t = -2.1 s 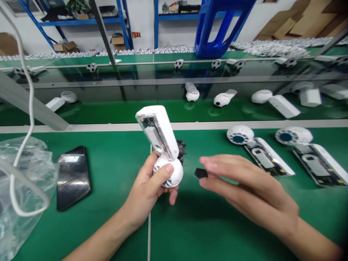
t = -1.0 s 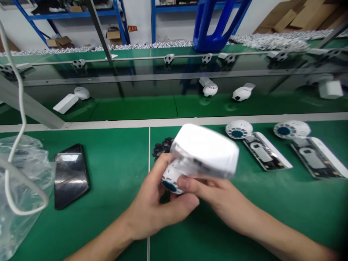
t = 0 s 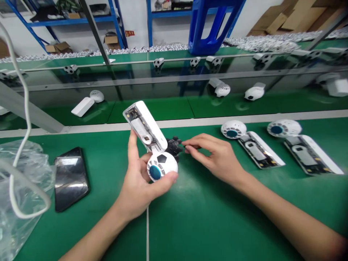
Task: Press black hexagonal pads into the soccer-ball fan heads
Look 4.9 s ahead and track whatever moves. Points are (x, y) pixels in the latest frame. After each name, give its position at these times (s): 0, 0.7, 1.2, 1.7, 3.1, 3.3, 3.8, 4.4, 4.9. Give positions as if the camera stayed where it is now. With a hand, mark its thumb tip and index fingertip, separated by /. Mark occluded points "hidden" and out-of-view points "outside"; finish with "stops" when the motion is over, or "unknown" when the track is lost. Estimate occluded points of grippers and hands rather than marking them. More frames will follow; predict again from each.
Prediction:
white soccer-ball handheld fan: (154, 145) (155, 154) (157, 156) (155, 161) (153, 157) (155, 159) (155, 160) (160, 162) (160, 166)
black polygonal pad: (184, 147) (191, 181) (182, 184) hidden (156, 154) (161, 159) (164, 161) (169, 163) (169, 171)
black polygonal pad: hidden hidden hidden hidden (190, 168) (190, 174) (179, 177) (180, 178) (160, 162)
left hand: (180, 170)/(137, 129) (182, 186)/(186, 165) (181, 188)/(190, 168) (193, 194)/(190, 177) (164, 164)/(157, 144) (167, 170)/(161, 146) (173, 171)/(163, 146) (175, 172)/(173, 150) (189, 187)/(172, 155)
right hand: (189, 147)/(180, 145) (194, 190)/(188, 188) (176, 191)/(178, 155) (173, 192)/(165, 158) (196, 171)/(194, 169) (201, 176)/(194, 185) (169, 188)/(185, 185) (173, 182)/(167, 149) (171, 189)/(167, 154)

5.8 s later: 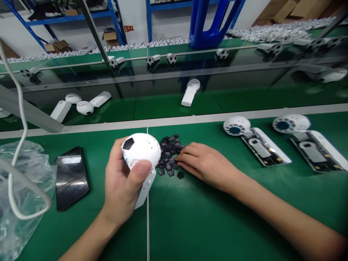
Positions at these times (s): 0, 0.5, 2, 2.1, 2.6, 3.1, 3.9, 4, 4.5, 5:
white soccer-ball handheld fan: (141, 159) (160, 160) (176, 185) (178, 186) (159, 183) (161, 189) (179, 194) (177, 195) (179, 199) (181, 198)
black polygonal pad: (128, 144) (157, 149) (172, 180) (173, 181) hidden hidden hidden hidden hidden hidden
black polygonal pad: hidden (187, 161) hidden hidden (157, 146) (158, 152) (177, 163) (176, 163) (180, 165) (181, 166)
black polygonal pad: hidden hidden hidden hidden hidden (185, 152) (182, 182) (179, 182) hidden hidden
left hand: (149, 152)/(140, 144) (166, 161)/(159, 143) (202, 210)/(178, 159) (198, 206)/(180, 159) (167, 155)/(158, 147) (166, 162)/(160, 139) (179, 179)/(173, 145) (180, 180)/(176, 148) (188, 188)/(185, 154) (199, 198)/(184, 153)
right hand: (179, 161)/(175, 163) (193, 161)/(188, 162) (172, 203)/(170, 156) (173, 200)/(168, 153) (184, 151)/(178, 143) (199, 157)/(189, 157) (184, 180)/(188, 179) (182, 181)/(186, 166) (170, 190)/(164, 154) (170, 189)/(166, 151)

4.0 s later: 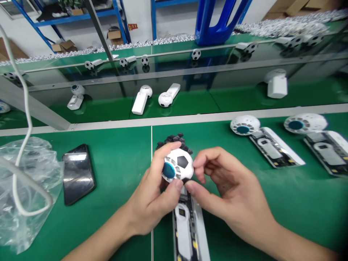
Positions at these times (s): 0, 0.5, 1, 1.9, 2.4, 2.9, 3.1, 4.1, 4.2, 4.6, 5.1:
white soccer-ball handheld fan: (184, 194) (185, 199) (188, 199) (169, 195) (176, 195) (167, 165) (161, 164) (175, 175) (181, 179) (190, 195) (190, 199)
black polygonal pad: (182, 162) (186, 164) (188, 165) (165, 152) (167, 148) (142, 160) (139, 158) (150, 159) (154, 157) hidden hidden
black polygonal pad: (185, 181) hidden hidden hidden (170, 170) (159, 152) (155, 150) (165, 151) (170, 152) (180, 167) (178, 169)
left hand: (186, 179)/(182, 146) (196, 188)/(191, 154) (207, 199)/(191, 152) (182, 184)/(167, 140) (162, 155)/(168, 142) (164, 154)/(151, 140) (156, 149)/(150, 142) (169, 155)/(161, 151) (172, 158)/(167, 152) (187, 178)/(185, 159) (184, 183)/(185, 156)
right hand: (188, 180)/(193, 166) (176, 189)/(169, 153) (176, 188)/(172, 150) (154, 176)/(148, 136) (174, 162)/(163, 144) (180, 165)/(166, 156) (174, 162)/(159, 157) (202, 149)/(188, 152) (217, 140)/(206, 143) (228, 172)/(216, 164) (225, 173)/(214, 176)

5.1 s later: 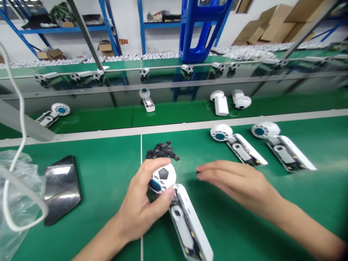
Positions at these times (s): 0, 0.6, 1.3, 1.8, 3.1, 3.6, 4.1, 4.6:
white soccer-ball handheld fan: (175, 201) (168, 198) (172, 199) (171, 205) (167, 105) stops
white soccer-ball handheld fan: (147, 100) (147, 100) (147, 100) (147, 100) (188, 91) (174, 182) (154, 155) (157, 153)
black polygonal pad: (164, 174) (153, 171) (160, 169) (166, 176) hidden hidden hidden hidden
black polygonal pad: (198, 173) (170, 187) (169, 187) hidden hidden hidden hidden hidden
left hand: (170, 187)/(170, 162) (167, 191)/(162, 163) (168, 188)/(169, 161) (179, 203)/(178, 168) (151, 166)/(154, 159) (174, 188)/(175, 182) (160, 160)/(159, 158) (160, 167)/(163, 156)
right hand: (205, 175)/(197, 178) (176, 187)/(174, 193) (165, 201)/(165, 156) (159, 207)/(149, 171) (184, 87)/(187, 83) (188, 161)/(175, 123) (178, 157)/(175, 159) (192, 190)/(180, 191)

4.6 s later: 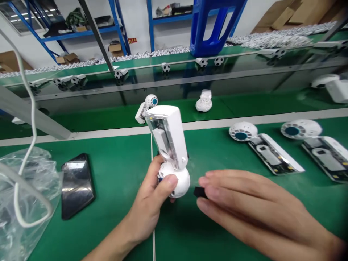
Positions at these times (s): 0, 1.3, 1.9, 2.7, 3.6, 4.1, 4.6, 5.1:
white soccer-ball handheld fan: (171, 156) (192, 161) (152, 150) (168, 157) (135, 151) (150, 156) (166, 169) (169, 172)
black polygonal pad: (200, 192) hidden (154, 158) (174, 170) hidden hidden hidden hidden
black polygonal pad: hidden hidden hidden (186, 186) (131, 145) (138, 150) (169, 170) (175, 173)
black polygonal pad: hidden hidden hidden hidden hidden (180, 183) (190, 189) (190, 191)
left hand: (174, 171)/(176, 159) (192, 182)/(186, 164) (171, 165)/(166, 158) (182, 180)/(182, 164) (135, 135)/(138, 143) (154, 159)/(152, 140) (182, 185)/(173, 153) (184, 186)/(178, 156)
right hand: (213, 201)/(199, 201) (176, 188)/(167, 173) (184, 180)/(178, 181) (178, 191)/(176, 154) (177, 188)/(174, 184) (189, 191)/(177, 191) (192, 192)/(193, 193) (180, 199)/(177, 152)

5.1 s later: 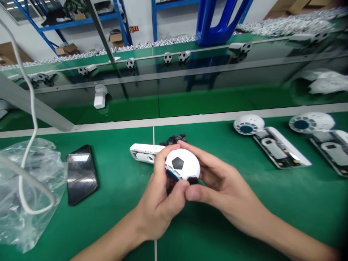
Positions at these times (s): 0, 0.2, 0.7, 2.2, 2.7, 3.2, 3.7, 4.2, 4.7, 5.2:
white soccer-ball handheld fan: (171, 162) (171, 163) (171, 165) (133, 147) (157, 168) (172, 168) (179, 174) (181, 176) (186, 180) (174, 186)
black polygonal pad: (192, 181) (196, 177) (193, 184) (110, 133) (147, 147) (169, 159) (177, 163) (180, 166) (182, 170) hidden
black polygonal pad: hidden hidden hidden (187, 150) (198, 158) (195, 180) (191, 183) (194, 188) (174, 165) (162, 150)
left hand: (186, 176)/(180, 147) (190, 183)/(182, 150) (197, 193)/(178, 148) (136, 142)/(132, 134) (165, 155)/(151, 141) (178, 177)/(172, 147) (187, 181)/(185, 150) (189, 185)/(189, 152) (211, 209)/(187, 153) (180, 158)/(163, 144)
right hand: (182, 188)/(180, 143) (182, 184)/(179, 144) (185, 188)/(181, 145) (191, 152)/(186, 149) (204, 164)/(199, 162) (203, 186)/(187, 184) (190, 184)/(186, 152) (183, 200)/(174, 148) (184, 194)/(175, 150) (190, 142)/(185, 139)

